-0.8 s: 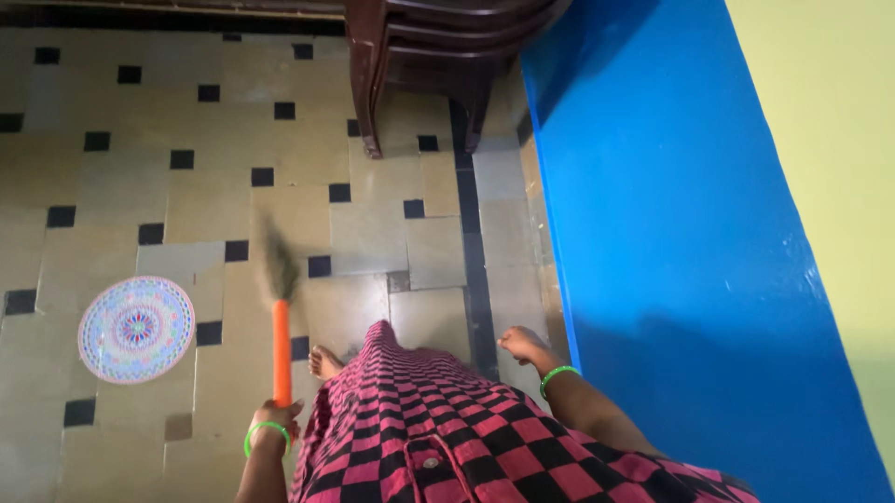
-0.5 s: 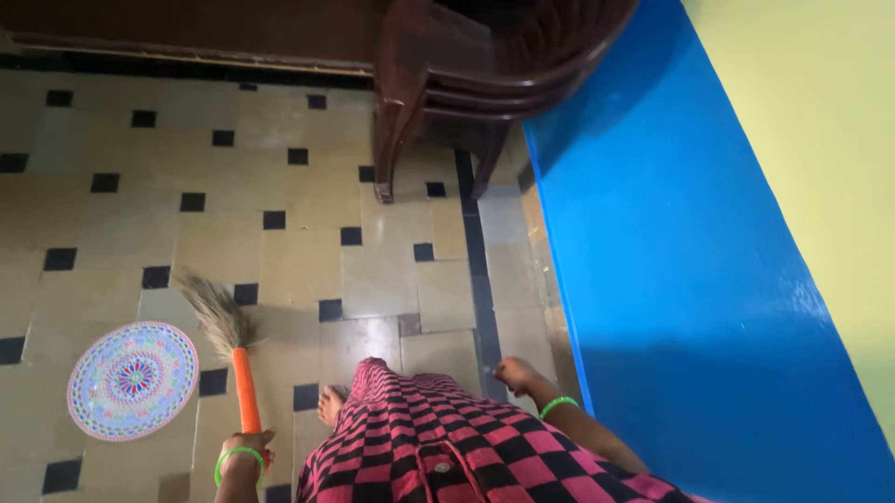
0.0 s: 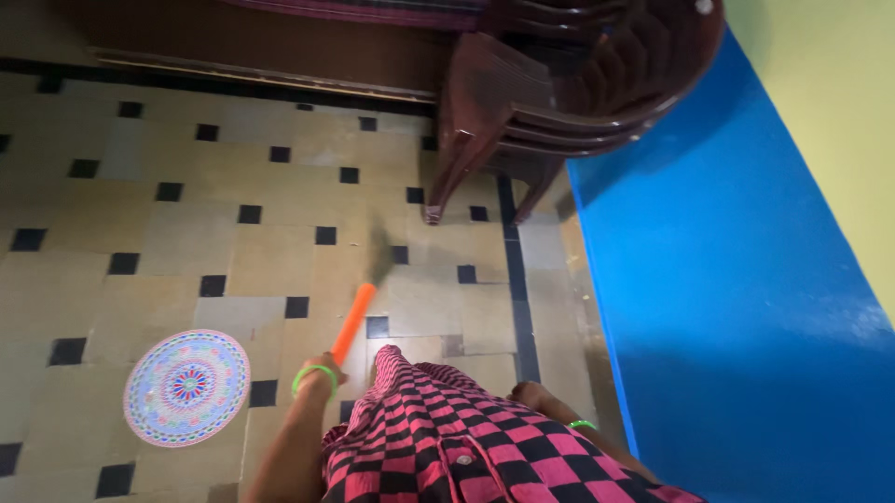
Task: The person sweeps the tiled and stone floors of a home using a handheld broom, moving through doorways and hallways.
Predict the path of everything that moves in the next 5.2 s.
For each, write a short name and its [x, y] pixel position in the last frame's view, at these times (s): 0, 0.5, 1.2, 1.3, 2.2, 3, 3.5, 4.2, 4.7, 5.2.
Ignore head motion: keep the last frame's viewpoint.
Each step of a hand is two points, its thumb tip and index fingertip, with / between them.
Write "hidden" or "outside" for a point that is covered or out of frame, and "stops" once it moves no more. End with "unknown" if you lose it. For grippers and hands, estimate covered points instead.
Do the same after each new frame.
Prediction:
grass broom with orange handle: [362, 299] [263, 316] [181, 252] [204, 230] [101, 149] [47, 112] [95, 44] outside outside outside
left hand: [347, 377]/[331, 363] [271, 410]/[256, 412] [206, 327]/[180, 329] [216, 314]/[197, 311] [115, 218]/[101, 221] [70, 170]/[53, 174] [56, 99]/[56, 97] outside outside outside
right hand: [501, 402]/[507, 400] [427, 321]/[438, 326] [387, 254]/[399, 260] [395, 259]/[407, 267] [284, 165]/[292, 169] [243, 117]/[256, 124] [213, 67]/[229, 75] [61, 33]/[84, 38] [54, 37]/[74, 42] outside

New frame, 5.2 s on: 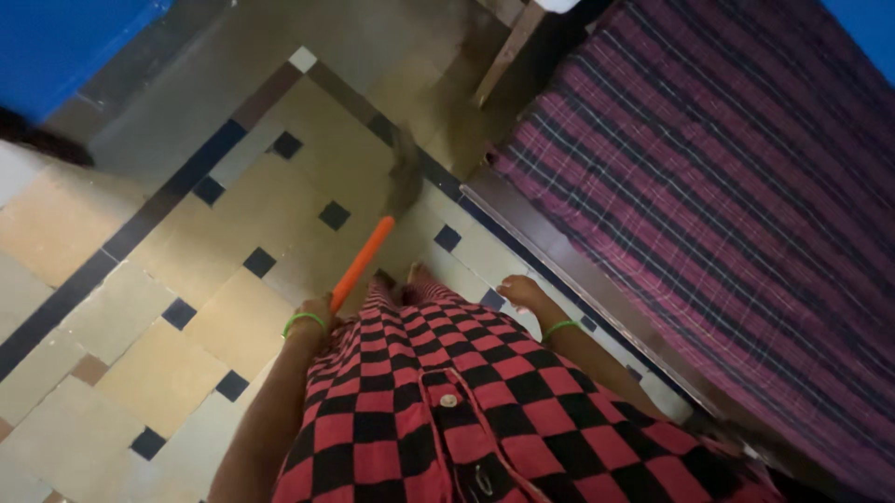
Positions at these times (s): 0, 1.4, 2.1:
grass broom with orange handle: [380, 231] [325, 58] outside
left hand: [341, 319]/[329, 302] [268, 131]/[267, 123] [268, 31]/[245, 30]
right hand: [495, 288]/[500, 291] [425, 118]/[432, 124] [486, 43]/[471, 32]

